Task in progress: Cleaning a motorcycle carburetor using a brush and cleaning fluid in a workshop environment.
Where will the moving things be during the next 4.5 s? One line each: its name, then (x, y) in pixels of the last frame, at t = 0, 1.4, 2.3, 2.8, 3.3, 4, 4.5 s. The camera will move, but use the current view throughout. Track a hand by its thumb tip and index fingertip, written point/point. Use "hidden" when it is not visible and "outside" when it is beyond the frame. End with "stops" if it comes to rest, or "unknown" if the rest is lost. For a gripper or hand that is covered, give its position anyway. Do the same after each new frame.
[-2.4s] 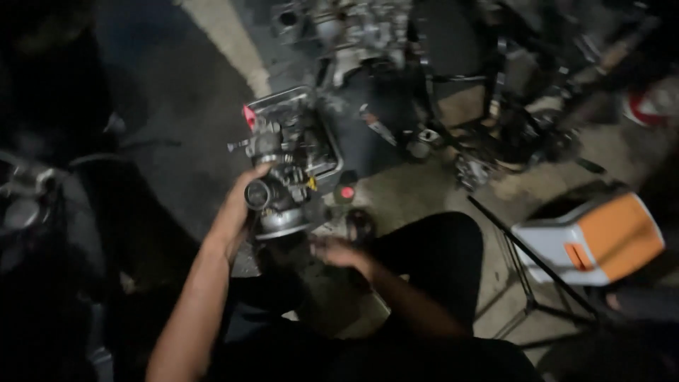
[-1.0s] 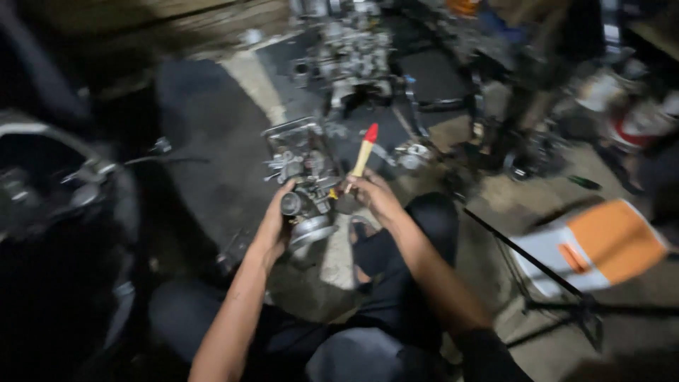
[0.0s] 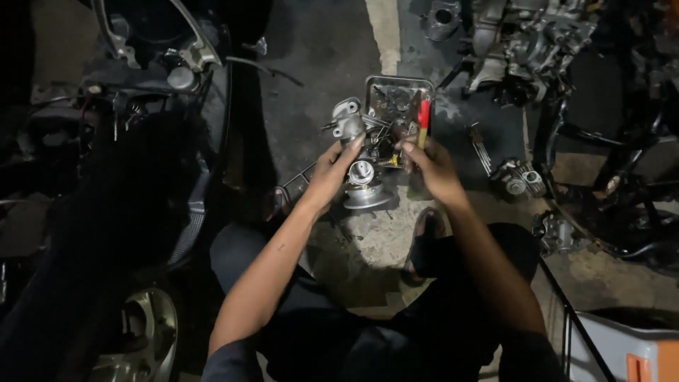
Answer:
metal carburetor with yellow knob: (361, 159) (341, 167) (331, 172) (324, 169) (328, 164) (351, 165) (354, 168)
paintbrush with red-tipped handle: (421, 136) (436, 154) (370, 189) (367, 183) (369, 181) hidden hidden
clear plastic bottle with red cap: (422, 189) (422, 189) (422, 189) (425, 189) (447, 135) (373, 152) (419, 122)
left hand: (365, 140)/(365, 140) (320, 144)/(336, 133) (309, 150)/(331, 148) (293, 147)/(314, 142) (300, 141)/(321, 136) (332, 142)/(351, 141) (346, 145)/(353, 145)
right hand: (404, 142)/(399, 144) (418, 149)/(419, 164) (422, 178)/(432, 172) (407, 199)/(419, 189) (451, 134)/(466, 119) (428, 189)/(429, 124) (439, 161)/(425, 124)

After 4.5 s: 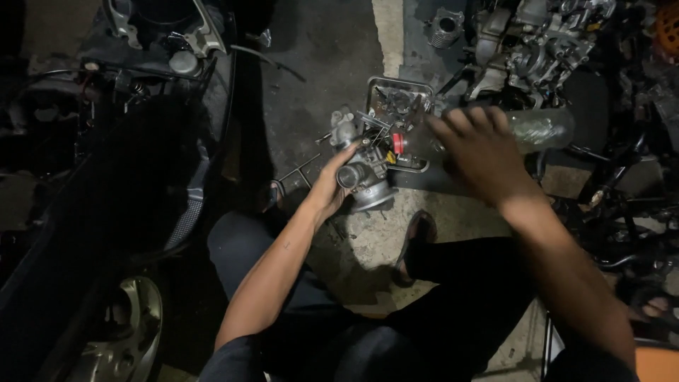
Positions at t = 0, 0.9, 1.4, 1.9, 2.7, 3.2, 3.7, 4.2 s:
metal carburetor with yellow knob: (361, 167) (366, 173) (364, 173) (356, 161) (335, 166) (341, 168) (346, 165) (340, 171)
clear plastic bottle with red cap: (486, 134) (479, 126) (482, 133) (424, 158) (435, 185) (437, 199) (441, 200) (459, 188)
left hand: (355, 143)/(361, 143) (364, 144)/(368, 146) (369, 141)/(365, 147) (351, 139)/(356, 140) (319, 159)/(333, 149) (322, 161)/(333, 156) (330, 158)/(343, 152) (326, 160)/(339, 155)
right hand: (447, 165)/(436, 127) (440, 148)/(419, 120) (440, 145)/(426, 120) (433, 181)/(421, 131) (429, 194)/(443, 180) (430, 204)/(456, 195) (432, 201)/(461, 196) (455, 182)/(461, 176)

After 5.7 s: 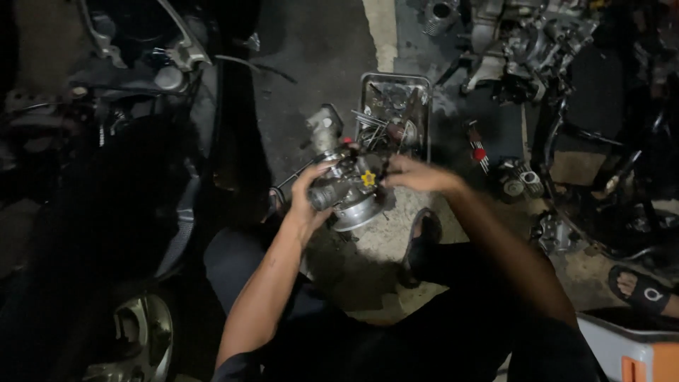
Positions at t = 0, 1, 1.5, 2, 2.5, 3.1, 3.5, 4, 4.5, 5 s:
metal carburetor with yellow knob: (343, 175) (330, 161) (332, 163) (330, 166) (335, 172) (343, 171) stops
paintbrush with red-tipped handle: (363, 152) (410, 165) (409, 159) (427, 149) (433, 143) (432, 147) (437, 131) (416, 144) (411, 161) (427, 153)
left hand: (319, 170)/(334, 162) (329, 153)/(326, 147) (334, 156)/(328, 151) (325, 163)/(325, 147) (334, 164)/(337, 145) (340, 166)/(341, 150) (338, 155)/(342, 148) (342, 136)/(331, 141) (338, 133)/(330, 139) (362, 165)/(351, 148)
right hand: (381, 181)/(376, 168) (380, 171)/(391, 161) (381, 160)/(390, 153) (401, 155)/(406, 149) (405, 154)/(409, 143) (403, 146)/(408, 141) (399, 138)/(409, 134) (387, 149)/(397, 155) (382, 152)/(395, 154) (392, 144)/(405, 148)

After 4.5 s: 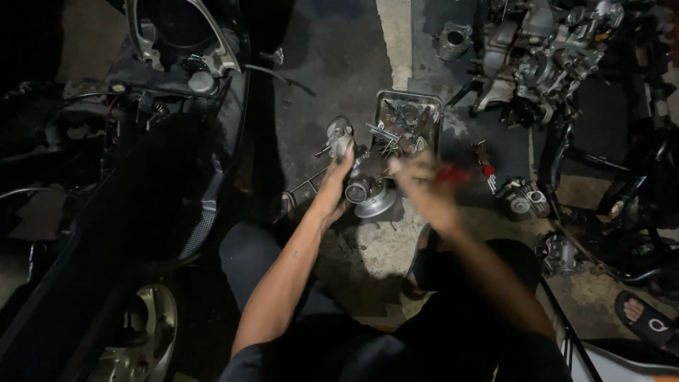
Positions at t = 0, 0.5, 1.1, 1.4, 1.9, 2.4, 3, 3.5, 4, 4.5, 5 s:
paintbrush with red-tipped handle: (421, 171) (436, 163) (431, 161) (436, 158) (423, 161) (427, 162) (421, 159) (426, 168) (427, 165) (426, 159) (418, 171)
left hand: (354, 139)/(345, 147) (374, 172)/(363, 157) (380, 178)/(365, 161) (382, 178)/(365, 163) (381, 182)/(363, 164) (381, 181)/(365, 164) (383, 179)/(366, 166) (379, 175)/(365, 162) (373, 174)/(361, 162) (371, 170)/(360, 161) (358, 159)/(357, 158)
right hand: (393, 161)/(405, 164) (404, 154)/(416, 158) (407, 155)/(413, 159) (402, 152)/(412, 157) (399, 154)/(408, 157) (398, 151)/(410, 157) (397, 154)/(408, 157) (398, 160)/(403, 157) (401, 158)/(407, 154) (403, 155)/(408, 152) (396, 170)/(407, 166)

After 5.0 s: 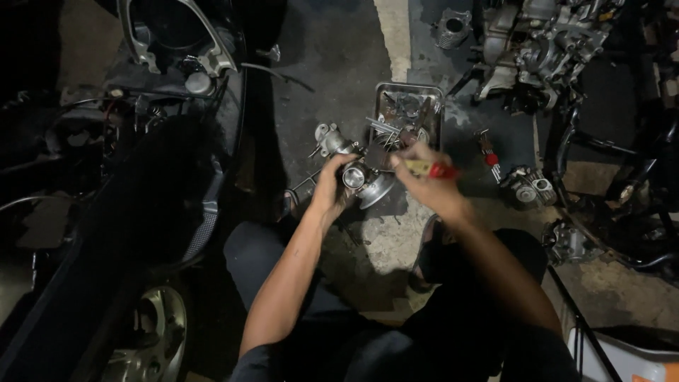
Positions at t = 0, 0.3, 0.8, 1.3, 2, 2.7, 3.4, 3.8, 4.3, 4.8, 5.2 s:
metal carburetor with yellow knob: (353, 168) (351, 168) (350, 169) (350, 168) (350, 165) (347, 166) (344, 162) (343, 160) (336, 160) (332, 158) (330, 157)
paintbrush with red-tipped handle: (414, 166) (414, 167) (416, 164) (416, 163) (411, 159) (419, 154) (414, 159) (408, 154) (398, 160) (401, 156) (404, 144)
left hand: (353, 155)/(353, 154) (350, 146)/(343, 153) (350, 149)/(344, 151) (351, 151)/(345, 150) (351, 149)/(345, 149) (351, 143)/(336, 147) (348, 146)/(342, 143) (344, 143)/(337, 143) (335, 140)/(330, 140) (333, 140)/(329, 141) (329, 139)/(323, 139)
right hand: (392, 165)/(403, 160) (388, 165)/(399, 163) (394, 159)/(401, 158) (392, 158)/(404, 163) (390, 156)/(399, 163) (398, 148)/(409, 154) (387, 157)/(397, 161) (384, 155)/(393, 158) (378, 157)/(388, 161) (371, 154)/(385, 160) (380, 142)/(387, 148)

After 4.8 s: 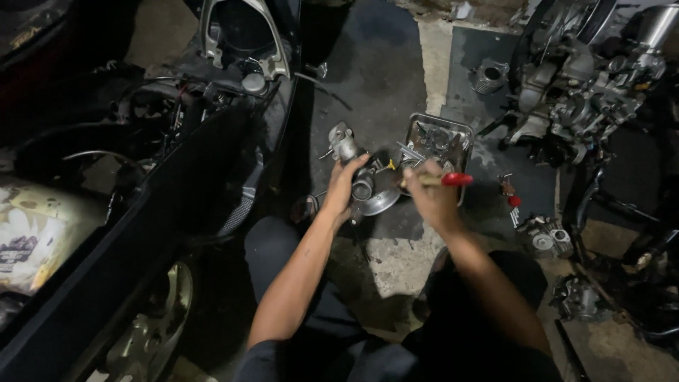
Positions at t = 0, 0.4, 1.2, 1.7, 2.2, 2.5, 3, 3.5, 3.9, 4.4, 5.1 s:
metal carburetor with yellow knob: (361, 173) (359, 172) (358, 171) (362, 170) (361, 167) (359, 170) (361, 170) (363, 176) (361, 178) (371, 183) (381, 187)
paintbrush with red-tipped handle: (426, 179) (431, 169) (425, 196) (431, 184) (425, 193) (425, 192) (426, 189) (447, 174) (450, 173) (454, 171) (452, 164)
left hand: (365, 155)/(359, 157) (361, 154)/(354, 154) (362, 155)/(356, 151) (374, 162)/(364, 154) (370, 160)/(362, 153) (369, 160)/(362, 152) (374, 163)/(363, 155) (367, 163)/(366, 149) (356, 152)/(370, 153) (369, 161)/(374, 160) (382, 173)/(378, 164)
right hand: (398, 174)/(410, 181) (409, 164)/(414, 171) (407, 183)/(415, 190) (407, 178)/(416, 184) (402, 187)/(411, 191) (404, 182)/(413, 188) (403, 184)/(411, 188) (424, 163)/(427, 159) (426, 167)/(429, 163) (427, 163)/(434, 164) (430, 153)/(434, 161)

